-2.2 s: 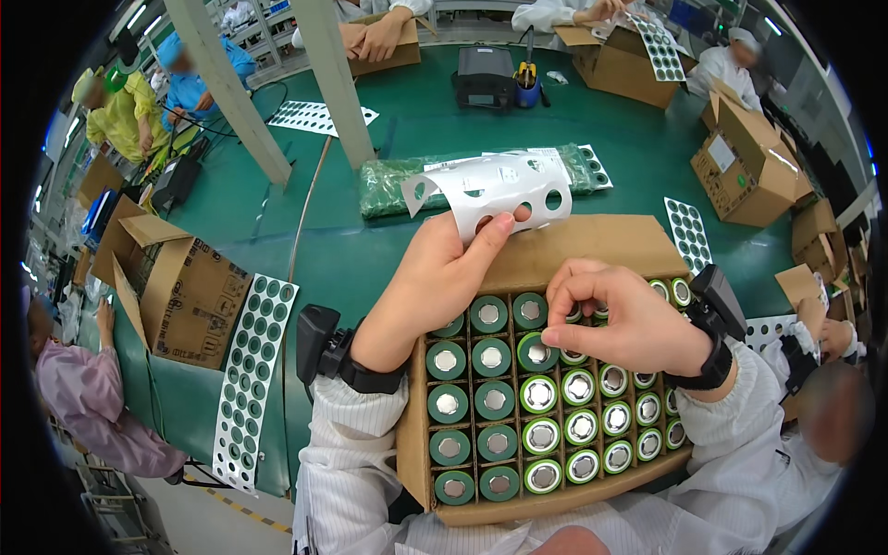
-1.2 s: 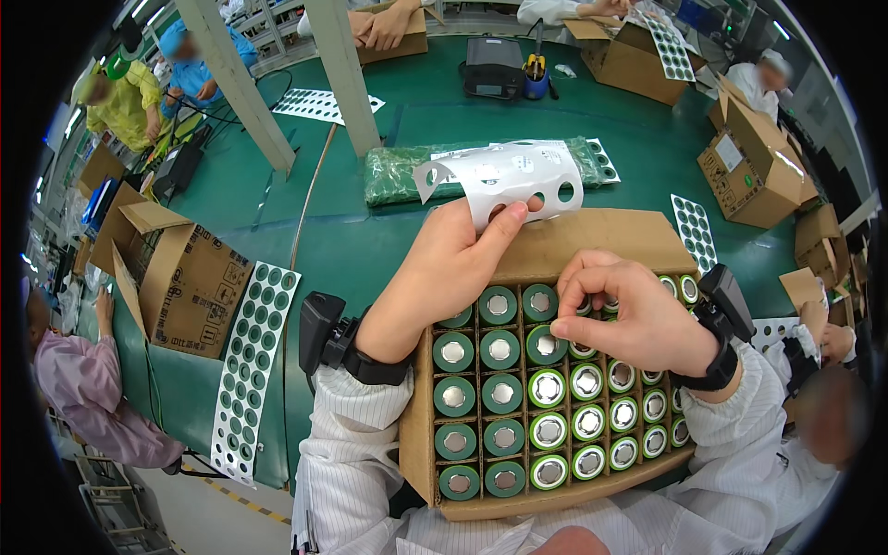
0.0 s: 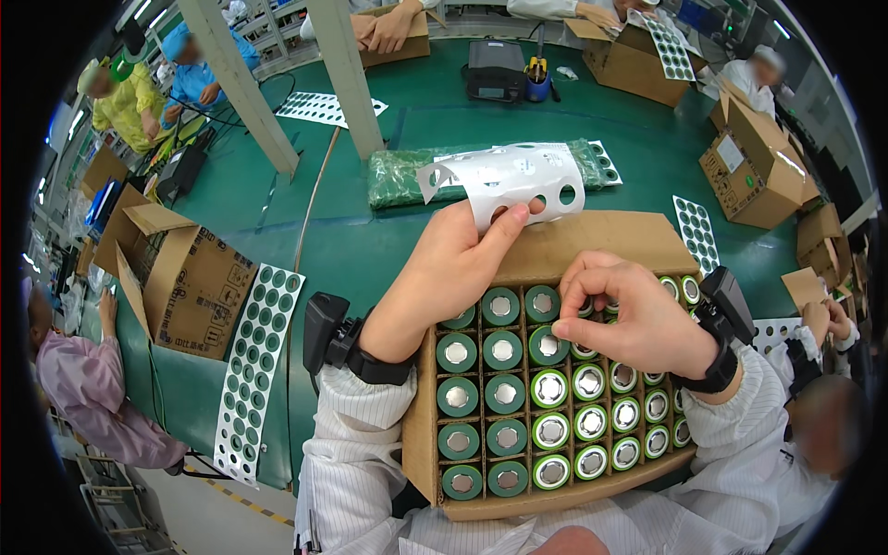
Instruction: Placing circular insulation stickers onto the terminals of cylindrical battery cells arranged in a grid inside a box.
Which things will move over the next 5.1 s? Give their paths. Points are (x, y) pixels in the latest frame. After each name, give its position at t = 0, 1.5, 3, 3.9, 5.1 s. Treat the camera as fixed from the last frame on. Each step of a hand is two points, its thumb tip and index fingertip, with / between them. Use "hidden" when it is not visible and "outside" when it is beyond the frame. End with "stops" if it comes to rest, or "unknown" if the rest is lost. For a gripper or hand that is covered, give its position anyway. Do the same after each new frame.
curled white sticker backing sheet: (511, 182) (513, 183) (493, 181) (481, 186) (490, 186)
left hand: (524, 213)/(538, 208) (525, 214)/(535, 209) (481, 202)/(491, 184) (461, 200)/(469, 183) unknown
right hand: (562, 334)/(578, 324) (561, 330)/(578, 323) (570, 390)/(541, 335) (553, 393)/(519, 331) (564, 383)/(537, 334)

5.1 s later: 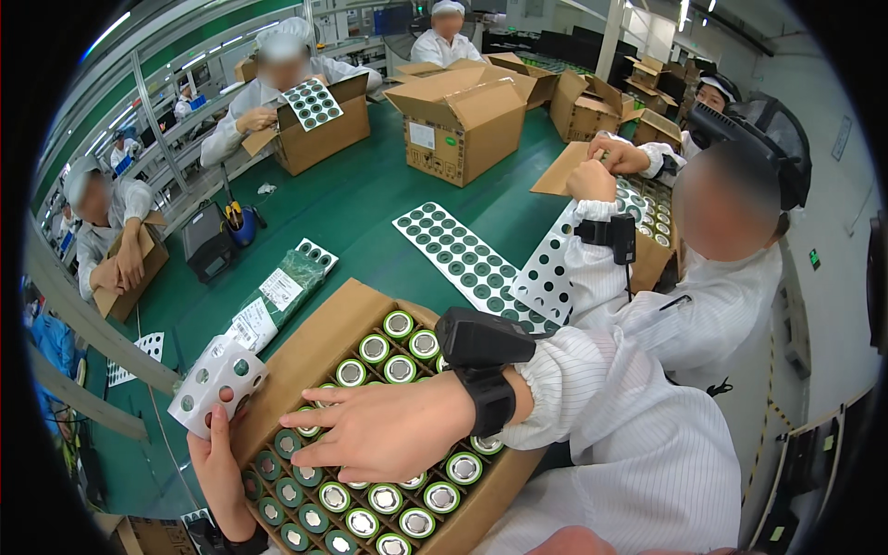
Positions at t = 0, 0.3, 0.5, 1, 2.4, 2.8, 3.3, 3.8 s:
curled white sticker backing sheet: (216, 382) (217, 381) (217, 382) (221, 381) (241, 354) (237, 353) (220, 367) (212, 365)
right hand: (348, 482)/(305, 463) (345, 477)/(306, 460) (345, 478)/(303, 467) (351, 461)/(309, 455) (329, 414)/(314, 423) (324, 392)/(315, 395) (299, 406)/(306, 402) (273, 337)/(255, 295)

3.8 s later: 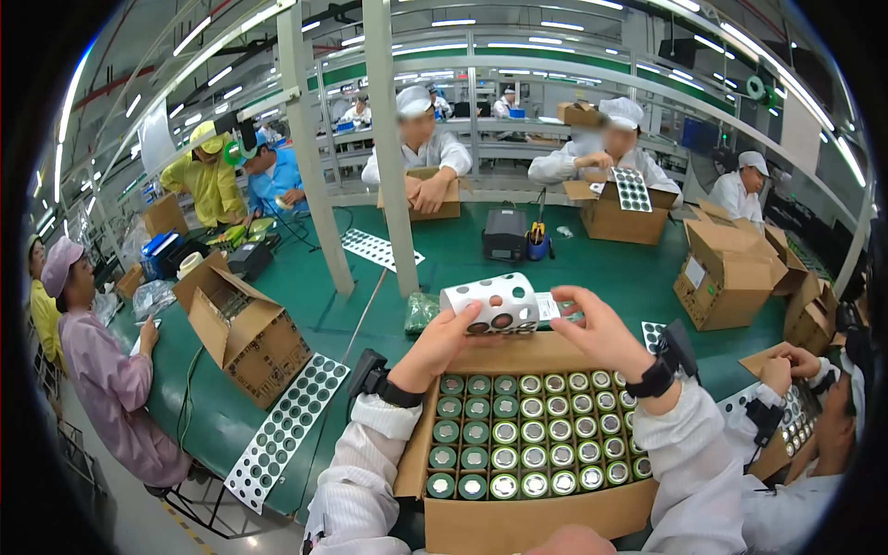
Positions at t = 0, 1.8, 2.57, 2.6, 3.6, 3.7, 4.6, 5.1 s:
left hand: (475, 301)/(489, 292) (500, 321)/(511, 318) (503, 329)/(511, 330) stops
right hand: (552, 322)/(557, 292) (526, 422)/(532, 415) (518, 430)/(529, 425) (518, 430)/(528, 425) (517, 429)/(531, 423) (517, 430)/(531, 423) (520, 427)/(522, 418) (529, 436)/(513, 429)

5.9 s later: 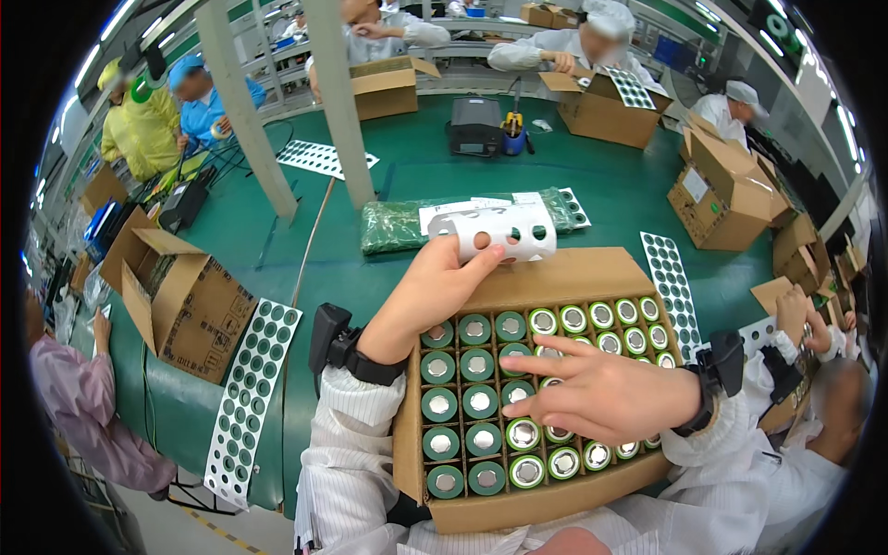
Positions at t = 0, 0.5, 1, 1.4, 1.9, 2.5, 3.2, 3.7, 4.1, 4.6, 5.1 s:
curled white sticker backing sheet: (497, 233) (496, 232) (482, 234) (475, 232) (492, 234) (488, 236) (484, 235) (498, 235) (492, 235) (487, 232) (482, 232)
left hand: (503, 252)/(511, 247) (490, 252)/(497, 244) (466, 247)/(468, 237) (455, 248)/(461, 238) (479, 254)/(488, 243) (482, 252)/(493, 244) (465, 246)/(474, 234) (489, 254)/(500, 247) (483, 255)/(493, 248) (470, 250)/(481, 240) (463, 243)/(470, 232)
right hand: (547, 430)/(527, 409) (538, 420)/(535, 404) (522, 409)/(512, 375) (513, 396)/(518, 363) (533, 398)/(525, 364) (530, 402)/(524, 378) (530, 382)/(532, 369) (545, 388)/(536, 373) (537, 385)/(537, 372) (528, 383)/(529, 371) (530, 379)/(533, 370)

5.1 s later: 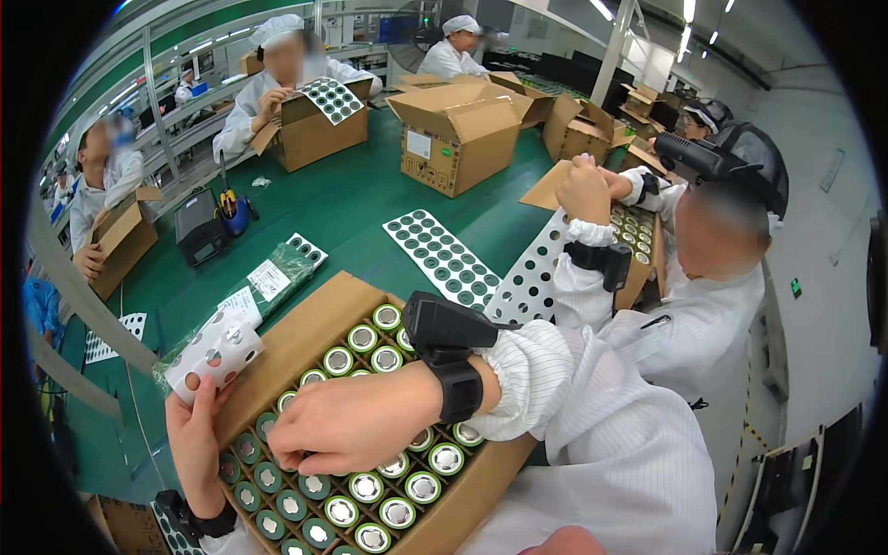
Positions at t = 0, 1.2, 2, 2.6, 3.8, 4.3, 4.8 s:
left hand: (203, 377)/(207, 359) (217, 372)/(227, 359) (213, 381)/(221, 364) (208, 377)/(214, 366) (209, 381)/(214, 366) (222, 376)/(228, 359) (220, 373)/(232, 356)

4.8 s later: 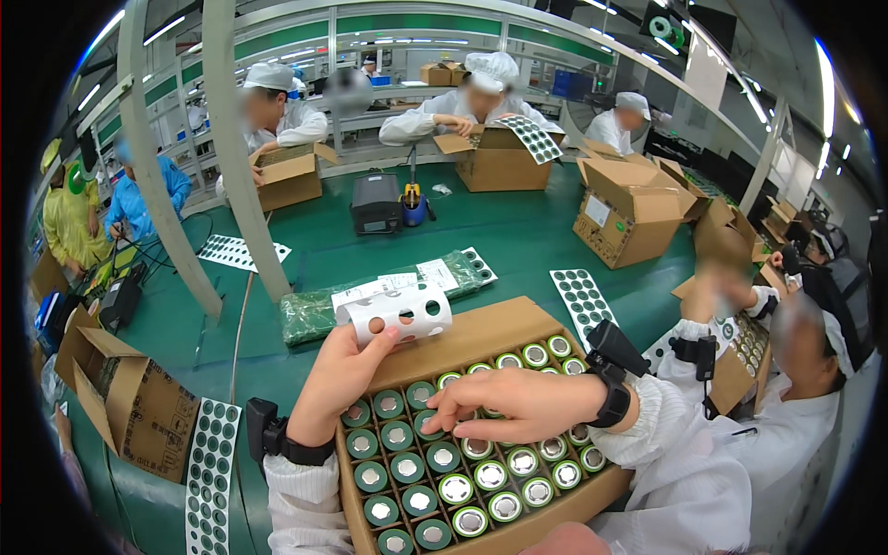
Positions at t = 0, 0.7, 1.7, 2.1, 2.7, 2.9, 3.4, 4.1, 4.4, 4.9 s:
left hand: (395, 328)/(409, 319) (385, 331)/(397, 322) (379, 331)/(390, 320) (372, 330)/(380, 319) (388, 332)/(400, 324) (395, 332)/(406, 325) (387, 326)/(401, 321) (373, 328)/(383, 318) stops

